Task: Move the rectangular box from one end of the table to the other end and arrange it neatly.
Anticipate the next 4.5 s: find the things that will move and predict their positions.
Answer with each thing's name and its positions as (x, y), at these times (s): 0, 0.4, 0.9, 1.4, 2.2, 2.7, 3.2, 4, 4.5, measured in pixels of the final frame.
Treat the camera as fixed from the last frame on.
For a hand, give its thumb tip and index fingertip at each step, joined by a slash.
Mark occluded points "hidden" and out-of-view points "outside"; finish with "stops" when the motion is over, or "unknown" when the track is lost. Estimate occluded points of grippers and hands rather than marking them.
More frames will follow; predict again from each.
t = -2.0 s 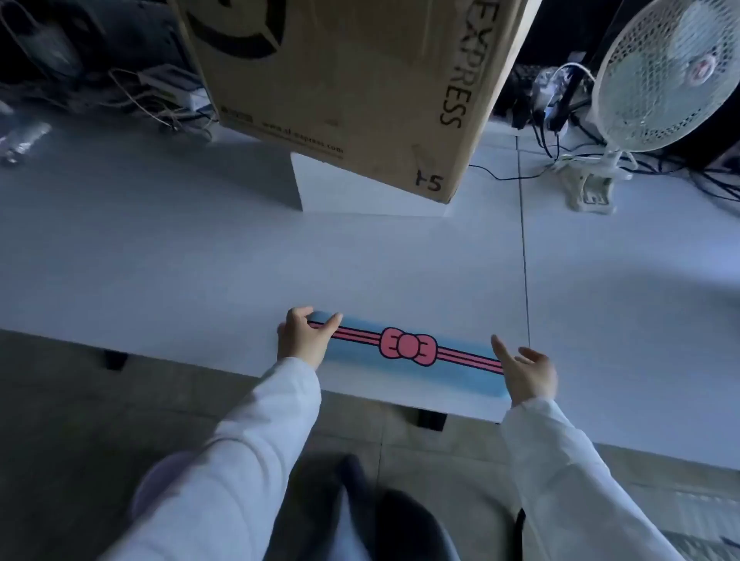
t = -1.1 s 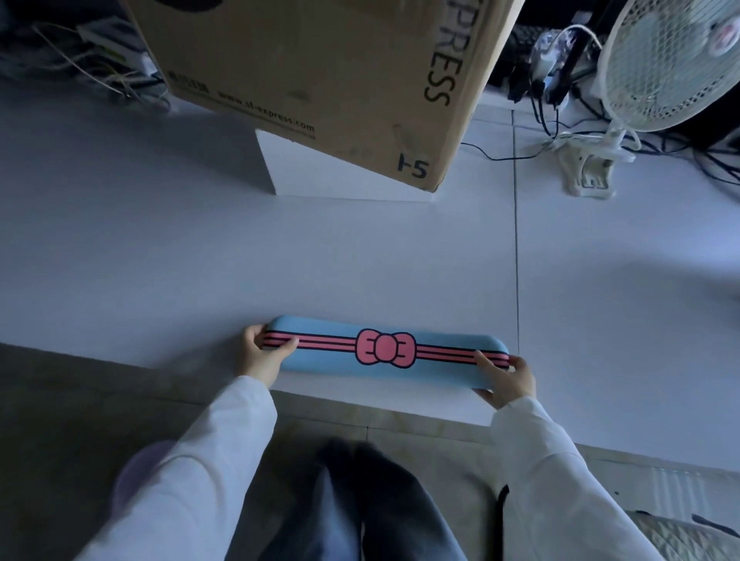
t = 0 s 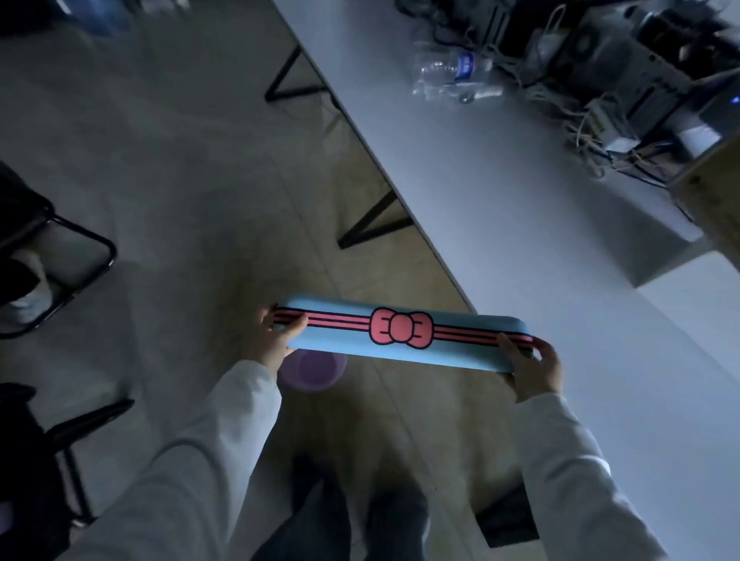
long blue box with pink bow: (401, 331) (292, 290) (226, 220) (164, 161) (160, 73) (194, 24) outside outside outside
left hand: (306, 316)/(288, 307) (198, 289)/(186, 283) (129, 232)/(118, 234) (76, 165)/(74, 172) (91, 67)/(85, 73) (134, 17)/(127, 25) outside outside outside
right hand: (497, 335)/(516, 335) (383, 278)/(402, 276) (307, 197)/(328, 197) (237, 141)/(262, 147) (220, 60)/(244, 71) (248, 13)/(269, 27) outside outside outside

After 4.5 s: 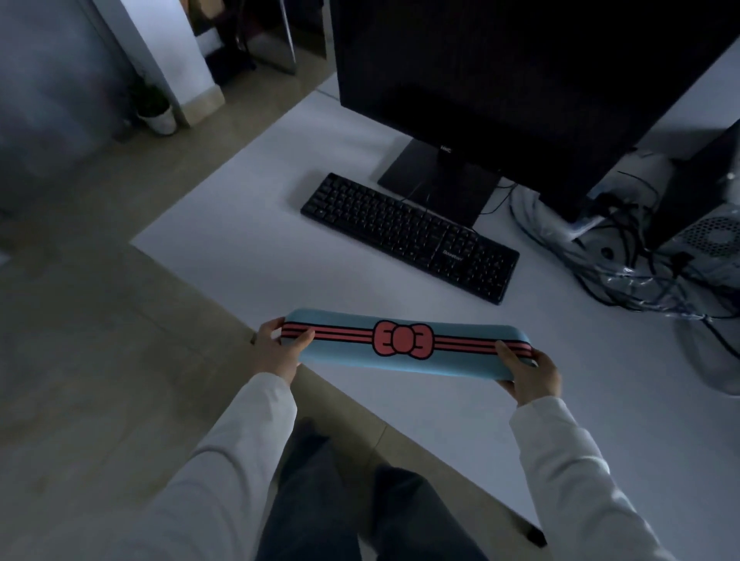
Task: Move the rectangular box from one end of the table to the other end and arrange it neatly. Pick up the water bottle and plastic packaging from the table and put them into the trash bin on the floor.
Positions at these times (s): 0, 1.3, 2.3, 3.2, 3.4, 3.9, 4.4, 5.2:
long blue box with pink bow: (404, 342) (379, 335) (383, 310) (388, 306) stops
left hand: (313, 328)/(291, 318) (335, 256)/(327, 246) (317, 255)/(305, 242) (323, 260)/(309, 247) (359, 265)/(354, 246) (376, 276)/(385, 267) (295, 263)/(298, 253) (551, 452)/(558, 444)
right hand: (496, 343)/(512, 346) (433, 389)/(443, 411) (444, 336)/(464, 353) (467, 327)/(486, 343) (443, 302)/(466, 305) (419, 298)/(437, 276) (481, 357)/(520, 355) outside

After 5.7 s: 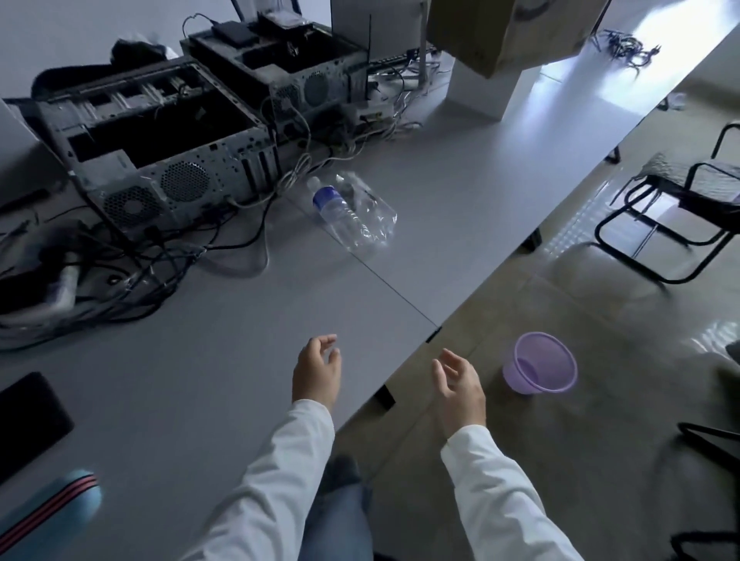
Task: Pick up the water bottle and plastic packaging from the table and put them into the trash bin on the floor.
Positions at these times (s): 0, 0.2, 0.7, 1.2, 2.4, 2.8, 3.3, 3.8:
clear water bottle with blue label: (339, 215) (339, 215) (339, 215) (339, 215) (365, 227) (448, 233) (570, 267) (576, 314)
clear plastic packaging with spoon: (370, 208) (370, 208) (370, 208) (370, 208) (410, 213) (498, 230) (627, 278) (619, 327)
left hand: (331, 349)/(331, 341) (342, 301)/(338, 296) (335, 232)/(322, 237) (336, 209)/(315, 225) (370, 222)/(366, 233) (456, 228)/(449, 236) (587, 260)/(564, 264) (588, 309)/(583, 315)
right hand: (434, 362)/(440, 351) (439, 312)/(447, 306) (405, 239)/(423, 238) (377, 213)/(401, 202) (413, 225)/(416, 227) (498, 242)/(501, 243) (627, 289)/(632, 289) (617, 336)/(624, 335)

